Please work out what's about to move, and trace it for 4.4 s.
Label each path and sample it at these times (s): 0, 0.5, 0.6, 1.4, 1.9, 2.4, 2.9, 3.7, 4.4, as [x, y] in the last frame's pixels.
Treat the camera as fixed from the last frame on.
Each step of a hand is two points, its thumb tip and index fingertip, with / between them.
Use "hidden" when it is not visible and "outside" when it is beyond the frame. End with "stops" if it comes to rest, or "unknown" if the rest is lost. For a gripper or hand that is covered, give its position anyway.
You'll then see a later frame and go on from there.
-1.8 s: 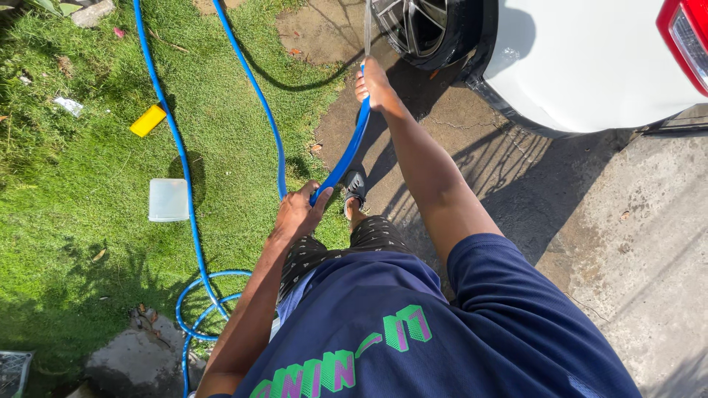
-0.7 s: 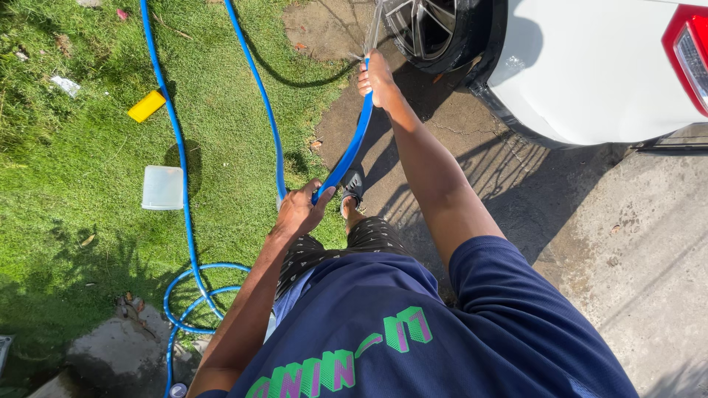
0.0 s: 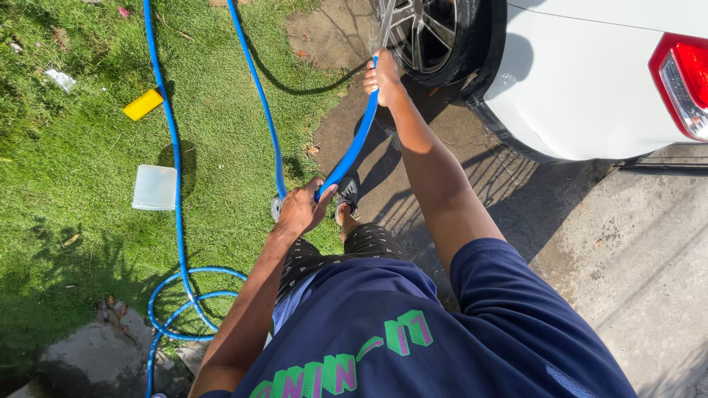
blue garden hose: [360, 137] [355, 132] [353, 129] [304, 95] [292, 96] [296, 100] [305, 105] [306, 62] outside
left hand: [333, 190]/[323, 183] [325, 187]/[319, 184] [323, 184]/[316, 181] [266, 149]/[262, 153] [253, 149]/[249, 154] [258, 155]/[255, 161] [263, 158]/[260, 162] [255, 103]/[252, 111] outside
right hand: [376, 52]/[376, 66] [372, 48]/[373, 61] [370, 46]/[371, 59] [340, 4]/[341, 15] [326, 5]/[327, 16] [328, 11]/[328, 21] [325, 23]/[326, 34] outside outside

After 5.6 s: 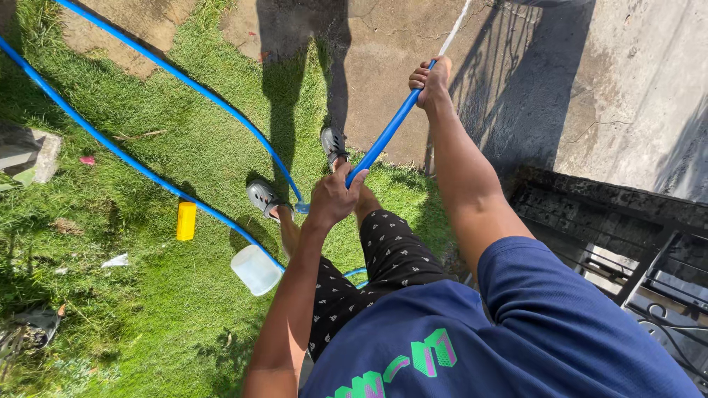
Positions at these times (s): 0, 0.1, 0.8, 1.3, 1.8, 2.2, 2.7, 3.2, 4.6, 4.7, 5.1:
blue garden hose: [392, 127] [393, 116] [408, 67] [394, 52] [395, 36] [402, 30] [415, 36] [412, 46] [410, 68] [412, 75] [416, 81]
left hand: [365, 174]/[355, 176] [367, 158]/[358, 165] [384, 98]/[378, 110] [373, 78]/[369, 89] [373, 64]/[370, 76] [390, 47]/[384, 43] [403, 54]/[399, 44] [402, 62]/[398, 51] [401, 91]/[397, 81] [403, 95]/[398, 85] [409, 103]/[405, 92]
right hand: [435, 57]/[429, 66] [436, 47]/[431, 56] [449, 7]/[444, 14] [436, 2]/[430, 7] outside outside outside/[440, 1] [442, 7]/[437, 11] [427, 27]/[423, 34] [426, 34]/[423, 41] [433, 35]/[429, 42]

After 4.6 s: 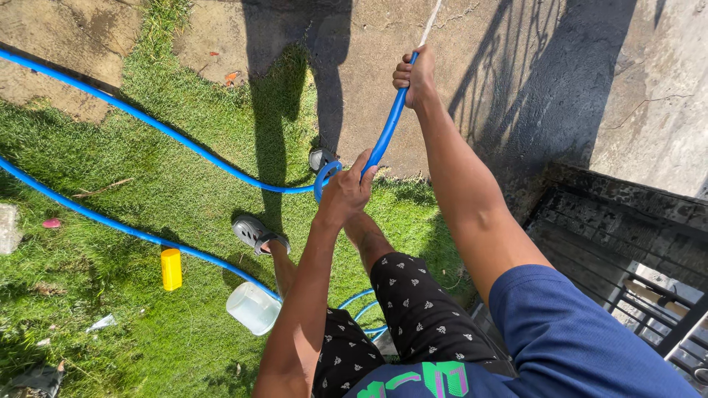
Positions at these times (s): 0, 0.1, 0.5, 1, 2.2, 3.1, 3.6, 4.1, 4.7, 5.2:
blue garden hose: [393, 119] [396, 129] [401, 139] [400, 153] [567, 344] outside outside outside outside hidden
left hand: [376, 168]/[371, 148] [379, 172]/[374, 154] [387, 187]/[382, 165] [391, 202]/[385, 180] outside outside outside outside outside outside
right hand: [417, 50]/[412, 61] [415, 61]/[412, 71] [425, 63]/[420, 74] [407, 81]/[406, 92] [579, 232]/[570, 247] outside outside unknown

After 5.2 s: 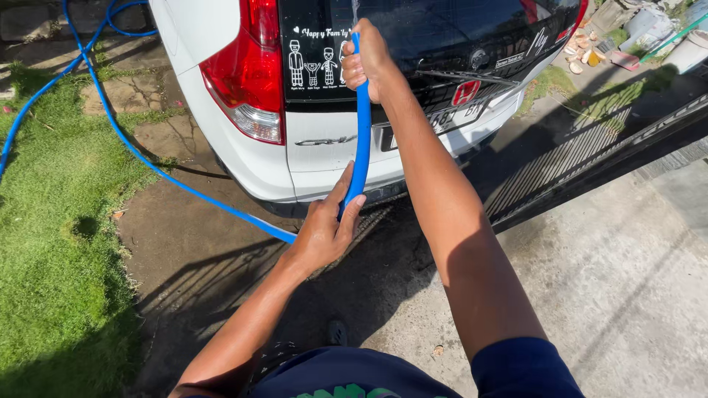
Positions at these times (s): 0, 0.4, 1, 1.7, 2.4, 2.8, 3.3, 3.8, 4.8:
blue garden hose: [364, 133] [367, 149] [389, 174] [435, 208] [356, 199] [306, 200] [272, 223] [250, 250] [308, 237]
left hand: [362, 201]/[351, 162] [375, 214]/[359, 175] [378, 232]/[375, 197] [418, 261]/[419, 229] [348, 264]/[342, 230] [298, 261]/[289, 230] [267, 294]/[252, 264] [247, 314]/[231, 287] [302, 295]/[300, 283]
right hand: [354, 32]/[358, 51] [348, 46]/[353, 64] [393, 89]/[393, 104] [456, 132]/[451, 146] [339, 118]/[343, 134] [298, 107]/[302, 122] [273, 140]/[276, 155] [258, 163]/[259, 177] [316, 166]/[315, 179]

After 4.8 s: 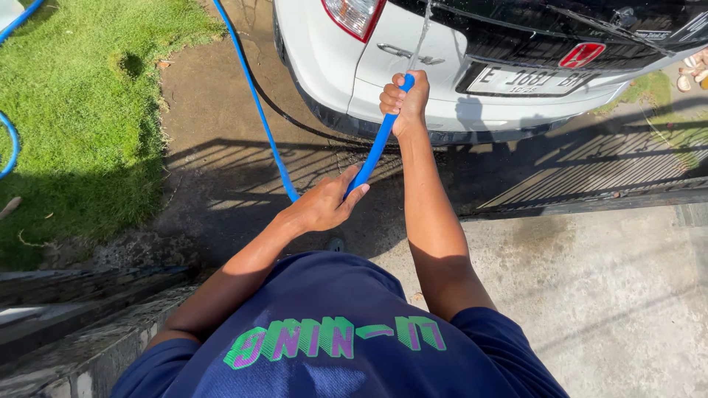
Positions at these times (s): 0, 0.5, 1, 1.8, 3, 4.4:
blue garden hose: [381, 139] [465, 144] [524, 166] [593, 193] [615, 167] [474, 165]
left hand: [366, 190]/[361, 180] [450, 181]/[450, 158] [506, 205]/[509, 181] [575, 227]/[590, 209] [611, 202]/[613, 180] [465, 202]/[469, 174]
right hand: [410, 70]/[404, 83] [518, 76]/[507, 90] [575, 105]/[564, 117] [662, 122]/[642, 136] [696, 94]/[666, 110] [483, 89]/[478, 103]

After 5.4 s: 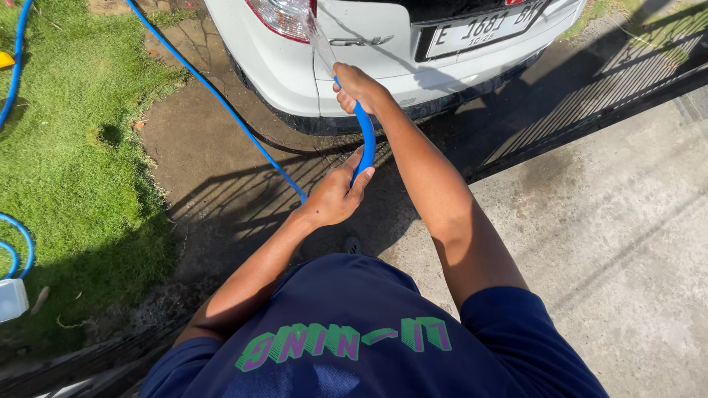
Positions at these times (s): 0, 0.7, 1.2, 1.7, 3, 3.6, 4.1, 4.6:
blue garden hose: [368, 135] [429, 144] [468, 142] [505, 145] [468, 97] [523, 73] [572, 91] [581, 113]
left hand: [371, 170]/[364, 144] [423, 171]/[424, 151] [459, 173]/[460, 151] [499, 174]/[503, 151] [469, 132]/[468, 102] [528, 101]/[532, 72] [575, 125]/[575, 99] [585, 141]/[593, 113]
right hand: [335, 74]/[340, 85] [449, 84]/[444, 96] [492, 85]/[487, 95] [532, 86]/[527, 98] [457, 7]/[458, 25] outside/[539, 16] [590, 15]/[582, 35] [596, 37]/[582, 60]

